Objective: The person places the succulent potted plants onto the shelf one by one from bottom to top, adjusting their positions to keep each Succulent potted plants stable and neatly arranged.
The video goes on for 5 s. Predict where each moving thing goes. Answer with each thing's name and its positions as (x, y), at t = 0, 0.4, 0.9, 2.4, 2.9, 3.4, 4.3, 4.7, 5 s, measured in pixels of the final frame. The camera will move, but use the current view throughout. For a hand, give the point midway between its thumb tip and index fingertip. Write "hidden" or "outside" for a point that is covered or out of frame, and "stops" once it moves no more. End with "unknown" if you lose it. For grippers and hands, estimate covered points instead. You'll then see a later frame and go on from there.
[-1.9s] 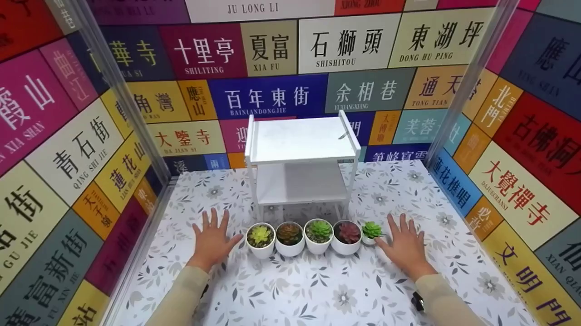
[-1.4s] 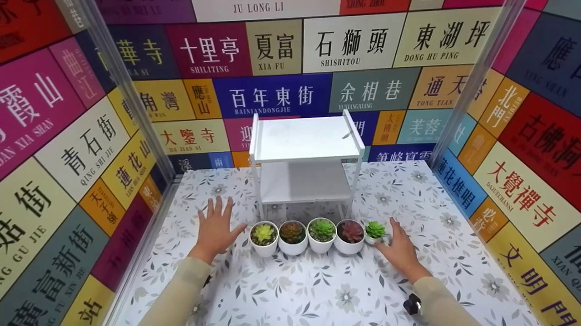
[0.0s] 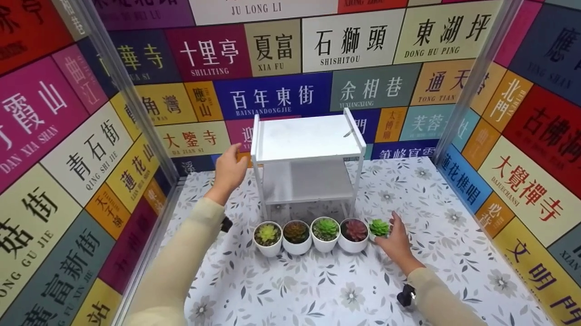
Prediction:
small green succulent in a small white pot: (379, 230) (379, 230) (379, 230) (378, 231) (378, 231) (381, 229) (381, 220) (377, 215) (371, 213)
left hand: (249, 145) (254, 130) (270, 127) (271, 124) (266, 121) (271, 121) (273, 122) unknown
right hand: (391, 220) (392, 220) (387, 220) (381, 227) (382, 228) (384, 227) (383, 217) (381, 211) (374, 210)

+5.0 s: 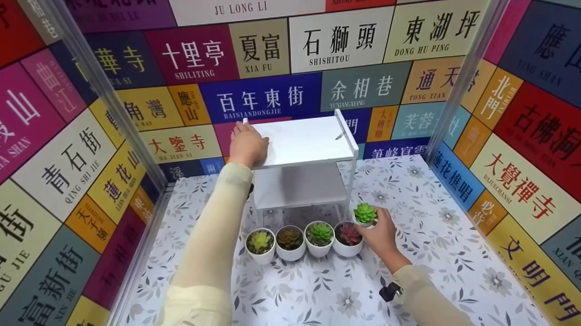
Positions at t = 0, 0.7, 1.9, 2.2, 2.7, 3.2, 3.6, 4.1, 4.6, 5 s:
small green succulent in a small white pot: (365, 216) (354, 210) (344, 202) (342, 202) (340, 199) (339, 197) (339, 197) stops
right hand: (368, 212) (356, 207) (347, 198) (344, 197) stops

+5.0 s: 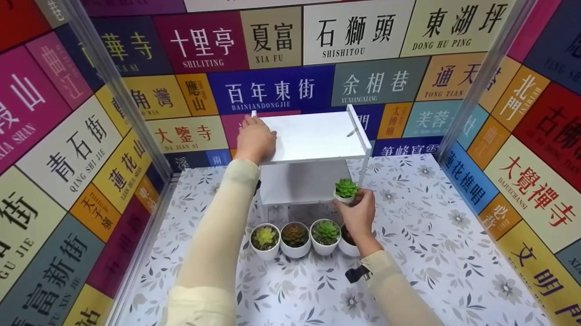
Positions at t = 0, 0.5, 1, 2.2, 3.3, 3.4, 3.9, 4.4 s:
right hand: (351, 192) (353, 191) (353, 193) (361, 211) (364, 223) (364, 224) (364, 228) (363, 231)

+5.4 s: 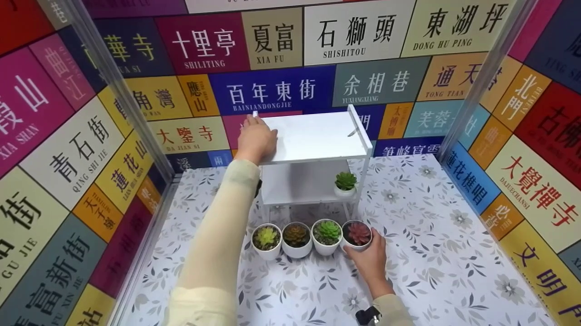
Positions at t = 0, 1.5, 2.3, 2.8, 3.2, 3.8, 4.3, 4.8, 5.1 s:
reddish-purple succulent in a round white pot: (357, 235) (359, 236) (361, 231) (362, 227) (361, 226) (357, 223) (349, 222) (341, 214) (337, 212)
right hand: (364, 233) (366, 236) (368, 230) (370, 227) (369, 226) (365, 222) (357, 221) (349, 214) (345, 211)

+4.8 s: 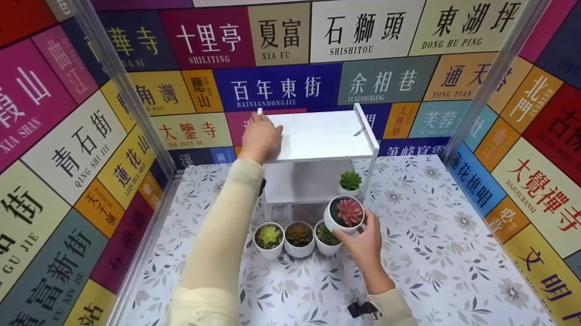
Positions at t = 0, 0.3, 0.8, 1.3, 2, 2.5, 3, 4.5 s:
reddish-purple succulent in a round white pot: (345, 215) (341, 212) (338, 207) (336, 204) (332, 201) (328, 200) (326, 197) (325, 193)
right hand: (353, 215) (349, 212) (347, 207) (344, 203) (339, 200) (336, 198) stops

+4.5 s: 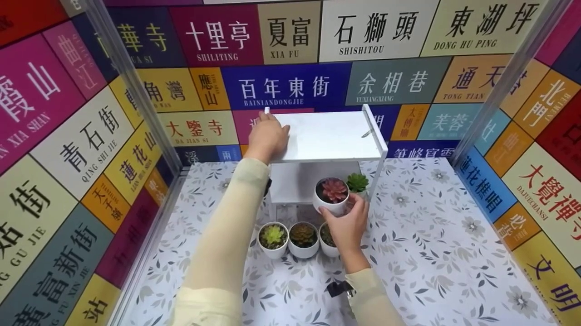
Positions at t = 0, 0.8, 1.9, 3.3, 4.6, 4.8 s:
right hand: (340, 197) (340, 195) (341, 194) (340, 203) (335, 223) (335, 224)

